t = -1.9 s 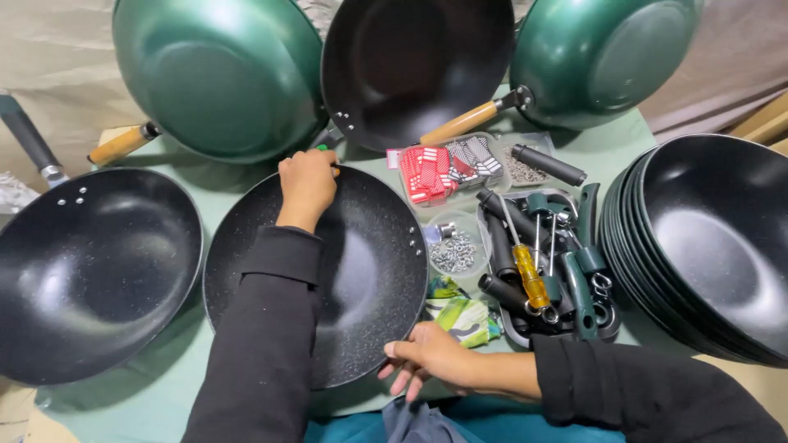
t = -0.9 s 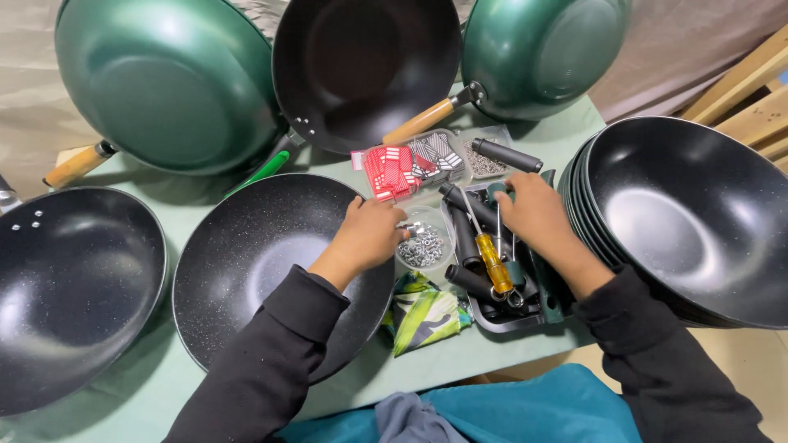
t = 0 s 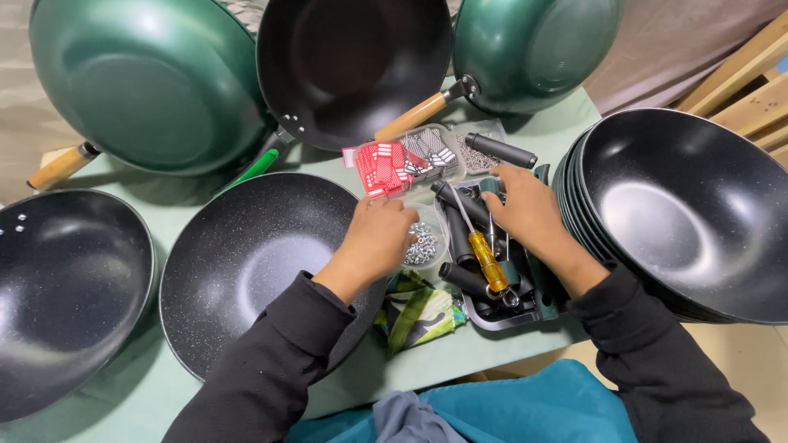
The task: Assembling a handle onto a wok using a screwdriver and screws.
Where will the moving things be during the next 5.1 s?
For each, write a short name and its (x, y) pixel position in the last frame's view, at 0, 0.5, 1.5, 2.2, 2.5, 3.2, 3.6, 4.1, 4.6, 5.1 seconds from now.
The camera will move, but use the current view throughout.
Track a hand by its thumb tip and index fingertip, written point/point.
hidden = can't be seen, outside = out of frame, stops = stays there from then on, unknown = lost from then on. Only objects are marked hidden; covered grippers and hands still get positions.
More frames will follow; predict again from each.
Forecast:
black tubular handle grip: (465, 279) (466, 260) (468, 219) (461, 221) (457, 220) (467, 215) (471, 219) (463, 213) (453, 225) (452, 229)
left hand: (413, 237)/(413, 222) (445, 255)/(441, 255) (418, 256)/(414, 225) (409, 255)/(402, 237) (406, 257)/(402, 235) (406, 256)/(406, 240) (407, 256)/(407, 239) (407, 256)/(407, 240) (407, 256)/(405, 243) (408, 257)/(405, 237)
right hand: (489, 195)/(491, 174) (451, 245)/(456, 233) (481, 219)/(459, 200) (472, 232)/(450, 206) (464, 233)/(441, 207) (472, 222)/(460, 201) (465, 214)/(467, 204) (446, 224)/(461, 202) (441, 229)/(445, 212) (443, 244)/(441, 218)

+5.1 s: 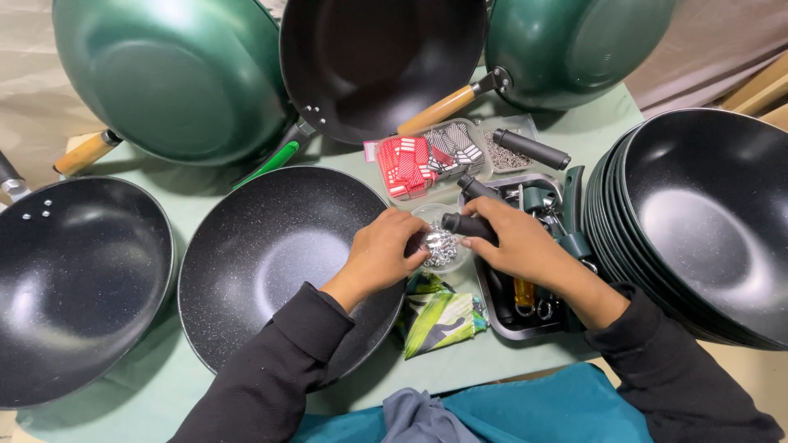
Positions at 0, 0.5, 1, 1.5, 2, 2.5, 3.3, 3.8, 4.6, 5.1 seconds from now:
black tubular handle grip: (474, 228) (471, 232) (468, 234) (459, 239) stops
right hand: (464, 243)/(463, 216) (466, 245)/(459, 223) (465, 246)/(457, 224) (456, 250)/(447, 228) (448, 250)/(438, 228) (450, 247)/(448, 231) (446, 243)/(442, 224) (457, 249)/(445, 227) (449, 248)/(440, 226) (452, 249)/(448, 228)

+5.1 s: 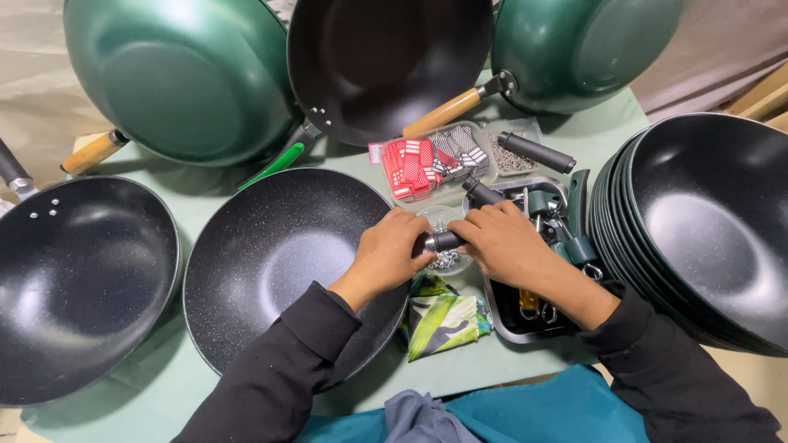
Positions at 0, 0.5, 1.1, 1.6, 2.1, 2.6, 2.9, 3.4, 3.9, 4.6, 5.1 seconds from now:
black tubular handle grip: (459, 239) (460, 239) (461, 240) (461, 240) (461, 240) (461, 241) (460, 242) (466, 244) (477, 243) stops
right hand: (456, 251)/(453, 229) (455, 251)/(452, 230) (453, 252)/(449, 228) (453, 252)/(450, 229) (452, 254)/(453, 233) (458, 253)/(454, 231) (450, 255)/(450, 234) (467, 258)/(468, 234) (533, 186)/(534, 176) (535, 235)/(540, 218) (546, 229)/(553, 191)

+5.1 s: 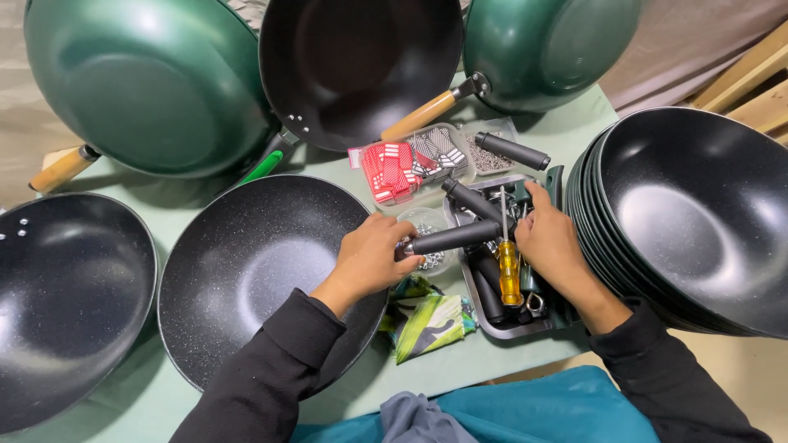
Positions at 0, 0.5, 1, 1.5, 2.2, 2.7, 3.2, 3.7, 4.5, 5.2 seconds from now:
green end cap with long eye bolt: (522, 192) (529, 174) (518, 168) (481, 193) (448, 238) (446, 241) (415, 213) (420, 213) (445, 245) (455, 244)
left hand: (419, 259)/(411, 241) (418, 256)/(410, 236) (417, 255)/(408, 233) (435, 238)/(417, 209) (433, 235)/(437, 222) (426, 230)/(432, 226) (375, 199)/(381, 197) (383, 204)/(390, 199) (426, 246)/(427, 245) (432, 242)/(438, 236)
right hand: (524, 225)/(528, 187) (531, 210)/(538, 169) (531, 202)/(533, 161) (505, 223)/(498, 180) (465, 243)/(447, 211) (466, 249)/(451, 209) (475, 246)/(462, 218) (505, 218)/(489, 203) (472, 247)/(464, 232) (457, 259)/(454, 229)

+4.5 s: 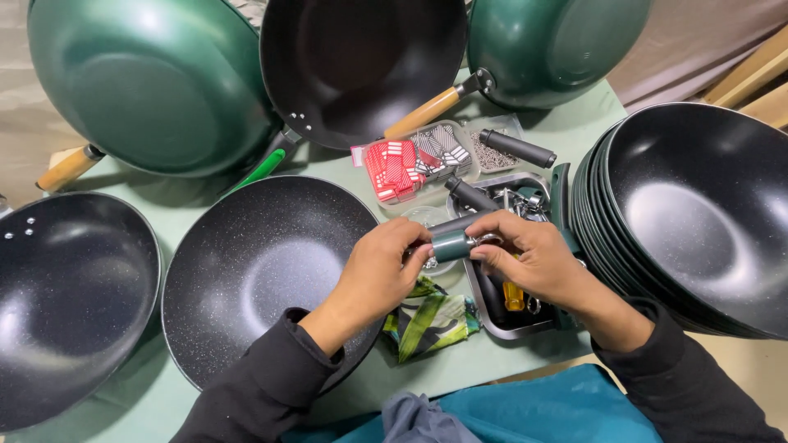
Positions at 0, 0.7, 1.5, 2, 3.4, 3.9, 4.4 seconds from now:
green end cap with long eye bolt: (449, 245) (459, 244) (450, 248) (448, 247) (461, 231) (460, 258) (464, 269)
left hand: (430, 246)/(431, 244) (436, 242)/(442, 235) (432, 244)/(439, 249) (428, 241)/(436, 251) (399, 239)/(415, 213) (462, 267)/(470, 239) (469, 285)/(485, 262)
right hand: (476, 246)/(468, 232) (461, 259)/(458, 229) (456, 266)/(455, 237) (470, 247)/(470, 242) (485, 223)/(481, 221) (450, 265)/(448, 258) (458, 260)/(460, 258)

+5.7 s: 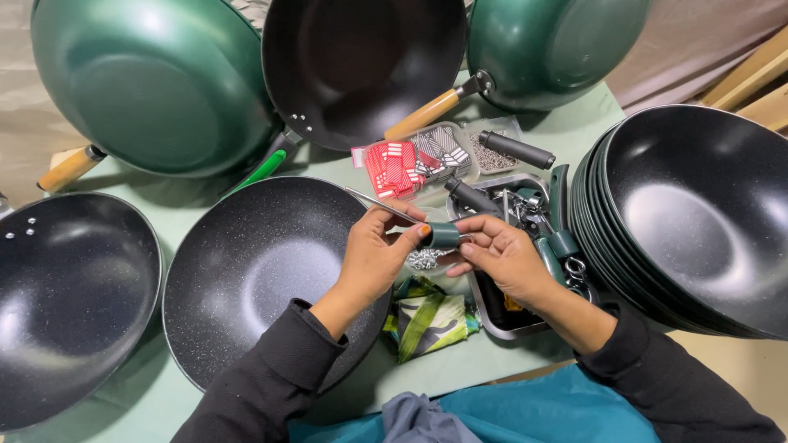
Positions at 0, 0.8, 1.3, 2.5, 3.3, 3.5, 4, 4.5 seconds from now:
green end cap with long eye bolt: (441, 235) (441, 229) (448, 225) (478, 212) (599, 169) (605, 175) (609, 186) (594, 190)
left hand: (424, 227)/(421, 218) (429, 222)/(419, 213) (441, 232)/(424, 211) (431, 219)/(438, 206) (426, 253)/(418, 219) (416, 251)/(419, 232) (410, 249)/(417, 234) (408, 248)/(413, 232)
right hand: (460, 246)/(451, 229) (459, 243)/(466, 235) (465, 235)/(468, 228) (504, 203)/(494, 200) (629, 160)/(629, 158) (632, 164)/(637, 163) (628, 176)/(638, 170) (614, 179)/(621, 172)

